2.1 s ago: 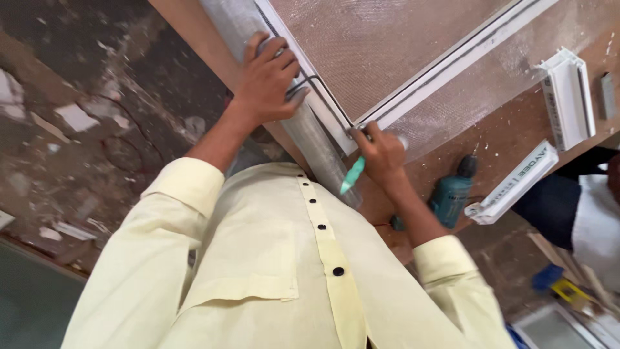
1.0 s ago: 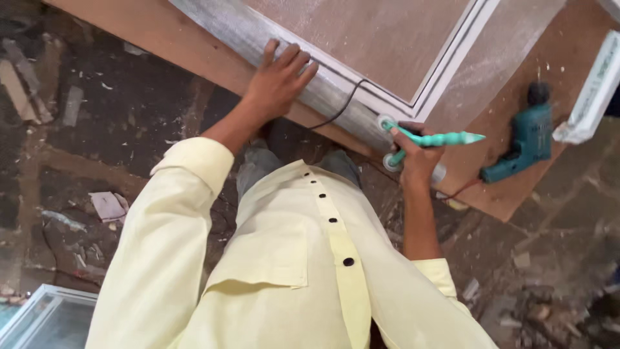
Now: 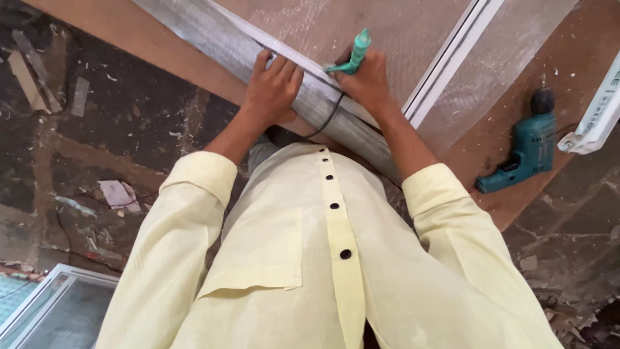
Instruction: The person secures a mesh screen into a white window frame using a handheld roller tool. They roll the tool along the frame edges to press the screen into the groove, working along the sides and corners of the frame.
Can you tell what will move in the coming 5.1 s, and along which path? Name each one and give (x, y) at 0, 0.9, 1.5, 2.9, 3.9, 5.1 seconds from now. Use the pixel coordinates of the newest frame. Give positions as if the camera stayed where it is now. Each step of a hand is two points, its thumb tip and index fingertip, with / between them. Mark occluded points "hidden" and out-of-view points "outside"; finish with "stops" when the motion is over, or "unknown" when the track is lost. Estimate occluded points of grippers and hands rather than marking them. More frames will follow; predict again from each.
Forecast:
green spline roller tool: (356, 58) (336, 37) (334, 32) (337, 21) outside outside
roll of grey mesh screen: (199, 24) (194, 21) (190, 2) (162, 1) (172, 1) outside
left hand: (288, 101)/(297, 75) (296, 102)/(303, 72) (245, 52)/(257, 20) (249, 67)/(250, 48) (251, 62)/(252, 44) (168, 8)/outside
right hand: (334, 71)/(343, 65) (320, 66)/(327, 56) (317, 60)/(322, 54) (320, 45)/(328, 39) (280, 15)/(292, 3) (287, 25)/(296, 16)

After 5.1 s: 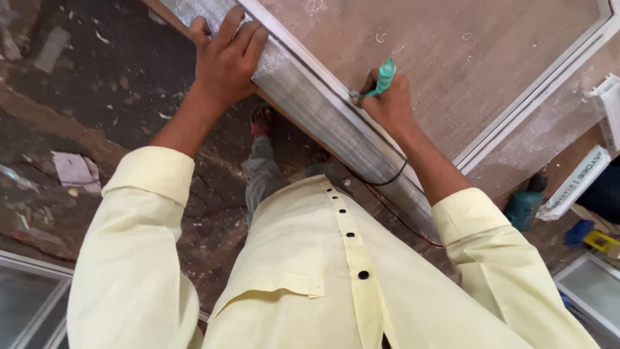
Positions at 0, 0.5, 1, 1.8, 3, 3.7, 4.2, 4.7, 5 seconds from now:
green spline roller tool: (383, 82) (353, 57) (332, 41) (321, 39) outside (403, 241) (365, 209) (399, 188) (409, 119)
roll of grey mesh screen: (254, 56) (249, 51) (225, 29) (195, 20) outside (214, 47) (258, 83) (354, 153) (354, 145)
black rubber spline cord: (392, 180) (392, 180) (392, 180) (392, 180) (392, 180) (392, 180) (405, 191) (432, 187) (431, 158)
left hand: (254, 62)/(261, 37) (256, 57)/(261, 39) (255, 72)/(271, 36) (177, 25)/outside (176, 24)/outside (140, 17)/outside (186, 55)/(194, 13) (330, 144)/(345, 111) (340, 125)/(342, 113)
right hand: (357, 101)/(369, 96) (322, 67)/(335, 66) (310, 60)/(320, 55) (298, 61)/(307, 53) outside (383, 219)/(391, 221) (341, 214)/(349, 206) (374, 206)/(381, 174) (388, 123)/(384, 104)

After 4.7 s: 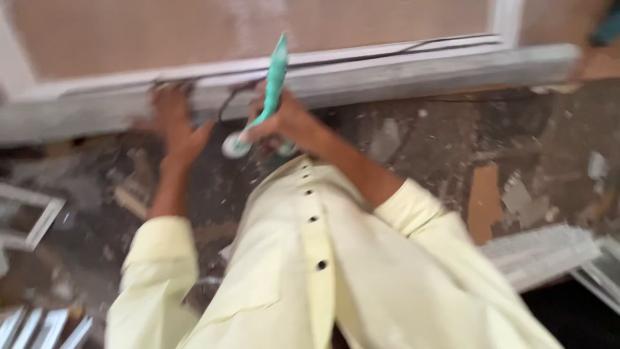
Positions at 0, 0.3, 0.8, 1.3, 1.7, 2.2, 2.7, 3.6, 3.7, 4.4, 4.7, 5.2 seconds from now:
green spline roller tool: (271, 99) (227, 30) (241, 67) (431, 47) (228, 56) (225, 46) (193, 61) (188, 62) (191, 44) (443, 20) (452, 33) (381, 33)
roll of grey mesh screen: (242, 101) (255, 91) (255, 91) (279, 112) (205, 113) (208, 103) (196, 103) (195, 104) (190, 101) (241, 100) (241, 103) (218, 101)
black rubber spline cord: (315, 64) (328, 30) (326, 57) (268, 60) (195, 53) (190, 34) (169, 52) (175, 57) (180, 54) (241, 55) (242, 56) (232, 52)
left hand: (213, 114)/(192, 79) (219, 90)/(217, 78) (217, 84)/(218, 75) (204, 100)/(207, 95) (132, 93)/(149, 93) (160, 73)/(165, 76) (177, 65)/(128, 74) (171, 73)/(155, 63) (159, 83)/(152, 62) (164, 80)/(156, 60) (156, 81)/(158, 84) (135, 82)/(120, 65)
right hand: (246, 138)/(249, 102) (200, 58)/(202, 42) (236, 108)/(236, 89) (399, 57)/(402, 39) (235, 65)/(233, 53) (230, 46)/(227, 40) (197, 61)/(191, 53) (191, 58)/(178, 54) (189, 47)/(174, 38) (414, 41)/(423, 34) (427, 43)/(429, 32) (364, 41)/(366, 32)

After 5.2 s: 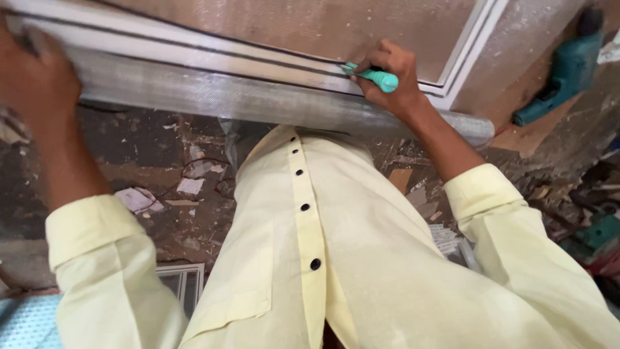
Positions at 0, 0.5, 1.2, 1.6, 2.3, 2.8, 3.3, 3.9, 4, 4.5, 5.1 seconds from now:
green spline roller tool: (376, 77) (249, 24) (139, 3) outside (257, 55) (254, 56) (244, 67) (236, 61) (238, 63) (265, 46) (298, 57)
roll of grey mesh screen: (165, 89) (119, 86) (114, 91) (123, 91) (165, 85) (143, 101) (151, 100) (138, 102) (137, 103) (122, 102) (102, 102)
black rubber spline cord: (194, 30) (184, 7) outside (173, 24) (189, 23) (163, 28) (168, 28) (159, 29) (160, 29) (178, 25) (200, 21)
left hand: (36, 42)/(12, 10) (59, 47)/(48, 3) (66, 40)/(58, 25) (33, 48)/(17, 37) (70, 45)/(36, 45) (83, 54)/(67, 42) (114, 58)/(88, 30) (108, 63)/(92, 23) (112, 60)/(104, 21) unknown
right hand: (356, 77)/(361, 71) (227, 47)/(235, 38) (133, 38)/(136, 33) outside (264, 48)/(256, 46) (246, 57)/(245, 47) (232, 66)/(228, 50) (228, 60)/(227, 51) (225, 60)/(225, 51) (232, 38)/(232, 9) (261, 63)/(268, 59)

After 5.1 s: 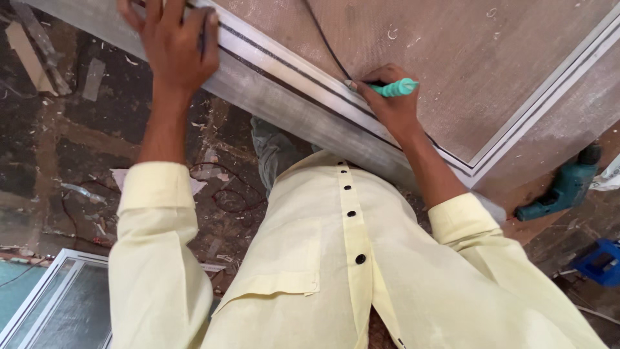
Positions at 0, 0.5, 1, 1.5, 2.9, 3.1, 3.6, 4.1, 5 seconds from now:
green spline roller tool: (389, 90) (401, 59) (444, 86) (481, 113) (348, 20) (341, 14) (340, 26) (330, 17) (365, 56)
roll of grey mesh screen: (208, 73) (217, 61) (231, 55) (264, 46) (272, 53) (275, 38) (282, 47) stops
black rubber spline cord: (322, 35) (321, 33) (405, 29) (432, 49) outside (418, 12) (414, 25) (410, 27) (422, 4)
left hand: (199, 18)/(204, 16) (194, 17)/(194, 3) (342, 136)/(339, 101) (334, 113)/(349, 89) (326, 110)/(331, 58) (330, 104)/(328, 51) (317, 97)/(324, 59) (316, 100)/(323, 57) (304, 91)/(323, 59)
right hand: (354, 85)/(362, 84) (360, 66)/(365, 66) (405, 80)/(409, 86) (449, 98)/(450, 104) (322, 30)/(328, 34) (315, 26)/(324, 30) (318, 23)/(323, 27) (310, 22)/(314, 22) (373, 42)/(356, 21)

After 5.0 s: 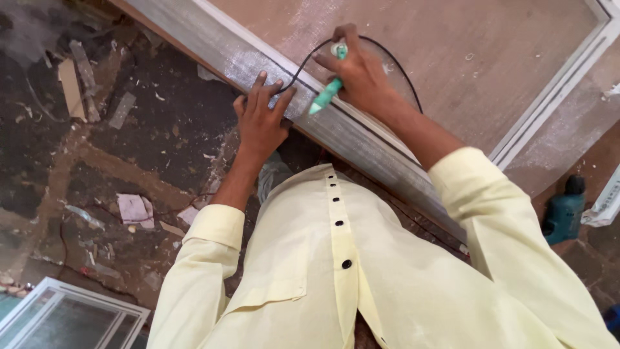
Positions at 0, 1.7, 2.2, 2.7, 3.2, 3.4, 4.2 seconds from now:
green spline roller tool: (331, 87) hidden hidden hidden (436, 168) (437, 167) (430, 164)
roll of grey mesh screen: (254, 76) (252, 93) (230, 88) (229, 82) (247, 84) (258, 83) (253, 84)
black rubber spline cord: (380, 46) (317, 115) (302, 107) (317, 107) (325, 108) (332, 107) (334, 107)
left hand: (277, 116)/(292, 88) (283, 119)/(287, 93) (272, 123)/(280, 95) (268, 121)/(275, 92) (273, 124)/(284, 83) (270, 118)/(287, 78) (270, 116)/(282, 82)

